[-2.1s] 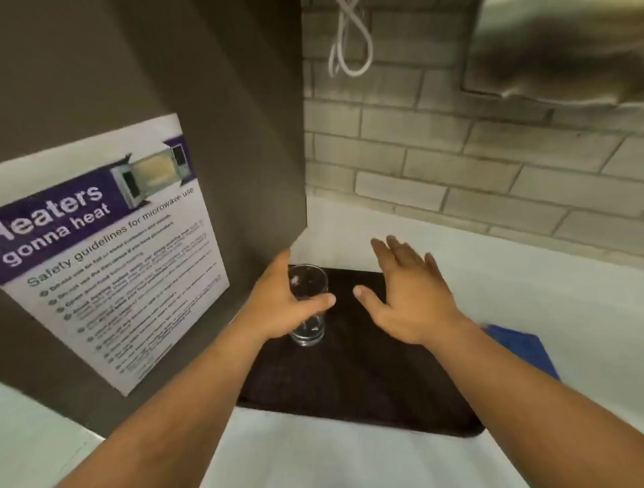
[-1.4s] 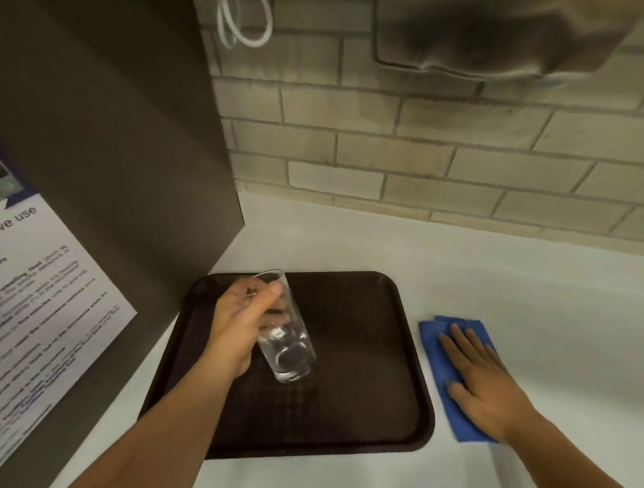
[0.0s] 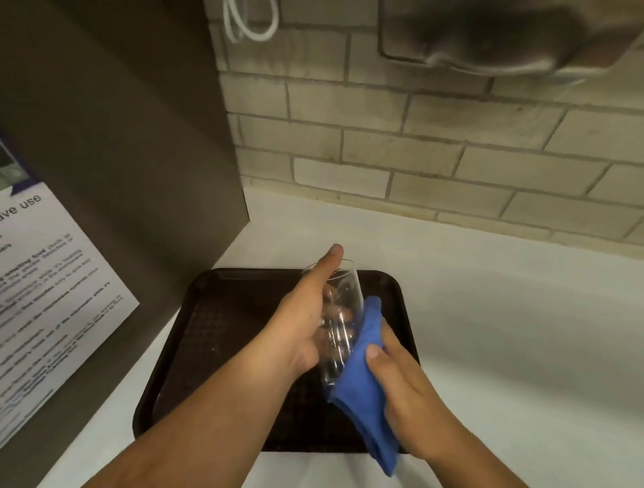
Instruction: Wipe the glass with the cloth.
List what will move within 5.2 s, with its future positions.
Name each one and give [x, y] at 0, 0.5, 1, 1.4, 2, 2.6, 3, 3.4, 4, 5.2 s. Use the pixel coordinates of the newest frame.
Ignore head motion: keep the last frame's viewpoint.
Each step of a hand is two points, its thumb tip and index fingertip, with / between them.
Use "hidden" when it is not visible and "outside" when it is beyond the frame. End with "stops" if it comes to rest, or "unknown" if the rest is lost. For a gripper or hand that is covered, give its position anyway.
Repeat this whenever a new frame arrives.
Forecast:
clear drinking glass: [339, 322] [337, 339] [347, 343] [340, 337] [330, 306] [331, 310] [340, 326] [333, 304] [318, 297] [330, 300]
blue cloth: [364, 382] [362, 380] [377, 334] [354, 323] [360, 376] [342, 312] [359, 333] [370, 329] [334, 340] [342, 292]
left hand: [348, 248]/[358, 289] [341, 256]/[362, 296] [320, 256]/[365, 287] [321, 251]/[369, 286] [323, 240]/[344, 273] [324, 250]/[364, 277] [310, 251]/[352, 278] [326, 243]/[355, 276] [304, 238]/[347, 271] [325, 243]/[357, 270]
right hand: [357, 346]/[348, 307] [357, 333]/[348, 307] [435, 279]/[411, 284] [356, 282]/[351, 272] [353, 322]/[330, 322] [350, 271]/[352, 260] [382, 282]/[354, 314] [359, 277]/[344, 295] [332, 303]/[323, 284] [359, 243]/[347, 250]

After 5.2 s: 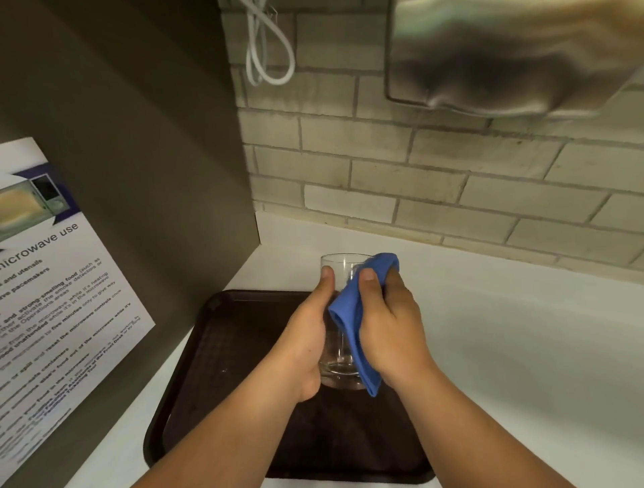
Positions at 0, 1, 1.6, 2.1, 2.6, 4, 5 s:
clear drinking glass: [340, 324] [333, 318] [333, 317] [324, 304] [328, 319] [331, 304] [319, 294]
blue cloth: [352, 317] [353, 312] [353, 317] [353, 349] [342, 310] [355, 302] [357, 331]
left hand: [336, 268]/[366, 294] [329, 262]/[362, 287] [306, 265]/[342, 290] [303, 253]/[339, 289] [317, 259]/[340, 281] [311, 250]/[354, 274] [293, 237]/[334, 270]
right hand: [368, 268]/[357, 275] [362, 259]/[340, 280] [363, 260]/[339, 284] [353, 294]/[334, 315] [354, 264]/[344, 278] [354, 270]/[336, 275] [351, 305]/[335, 310]

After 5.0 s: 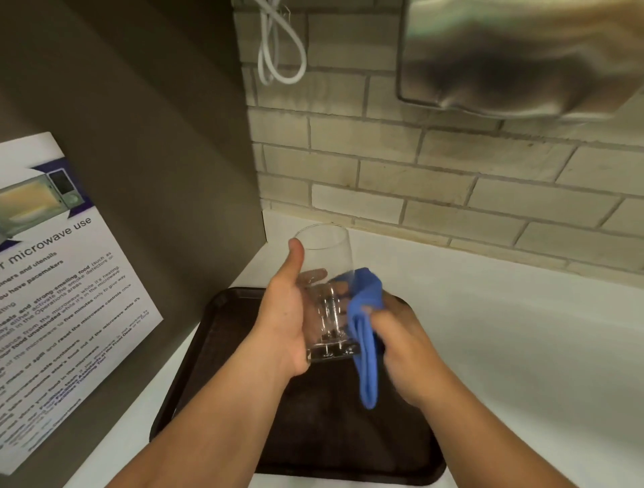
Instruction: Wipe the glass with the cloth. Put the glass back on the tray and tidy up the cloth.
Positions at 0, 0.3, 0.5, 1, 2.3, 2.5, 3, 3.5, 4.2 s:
clear drinking glass: [327, 293] [340, 308] [334, 307] [336, 306] [276, 340] [275, 350] [290, 359] stops
blue cloth: [364, 330] [360, 309] [353, 317] [366, 302] [375, 332] [379, 314] [420, 325] [493, 328] [475, 406]
left hand: [302, 236]/[341, 269] [324, 250]/[367, 274] [319, 246]/[359, 276] [298, 242]/[359, 272] [292, 351]/[273, 312] [295, 381]/[277, 325] [395, 271]/[401, 269] [494, 305]/[475, 293] [481, 407]/[461, 349]
right hand: [359, 305]/[342, 308] [362, 267]/[350, 274] [339, 280]/[345, 279] [367, 255]/[347, 287] [430, 288]/[370, 294] [445, 273]/[370, 271] [478, 271]/[406, 268] [528, 312]/[548, 294] [475, 387]/[471, 351]

